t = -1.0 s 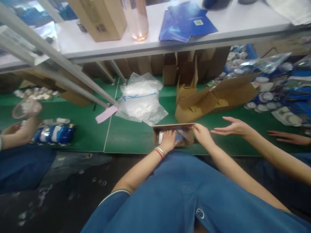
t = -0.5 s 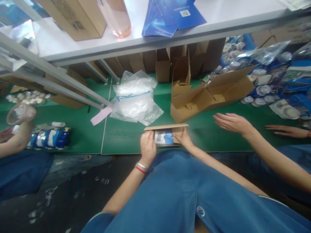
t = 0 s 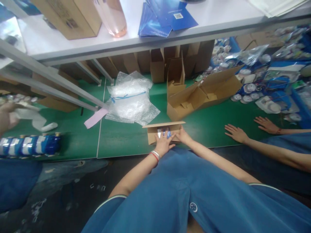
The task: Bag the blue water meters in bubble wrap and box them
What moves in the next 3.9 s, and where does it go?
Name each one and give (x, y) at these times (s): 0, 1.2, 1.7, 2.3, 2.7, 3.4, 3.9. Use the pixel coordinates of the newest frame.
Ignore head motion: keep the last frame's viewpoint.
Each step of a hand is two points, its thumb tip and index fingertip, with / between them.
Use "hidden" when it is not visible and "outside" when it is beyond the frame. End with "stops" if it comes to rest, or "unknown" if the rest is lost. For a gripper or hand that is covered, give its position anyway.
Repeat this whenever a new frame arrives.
small brown cardboard box: (164, 133) (162, 134) (163, 134) (164, 133) (164, 134) (164, 134) (219, 131)
left hand: (175, 145)/(176, 133) (172, 146)/(173, 138) (160, 145)/(163, 134) (160, 144)/(164, 136) (161, 146)/(163, 136) (159, 142)/(155, 130) (202, 140)/(200, 134)
right hand: (176, 132)/(179, 125) (169, 137)/(162, 128) (171, 143)/(163, 135) (169, 144)/(164, 135) (168, 144)/(164, 135) (165, 137)/(162, 127) (232, 131)/(226, 125)

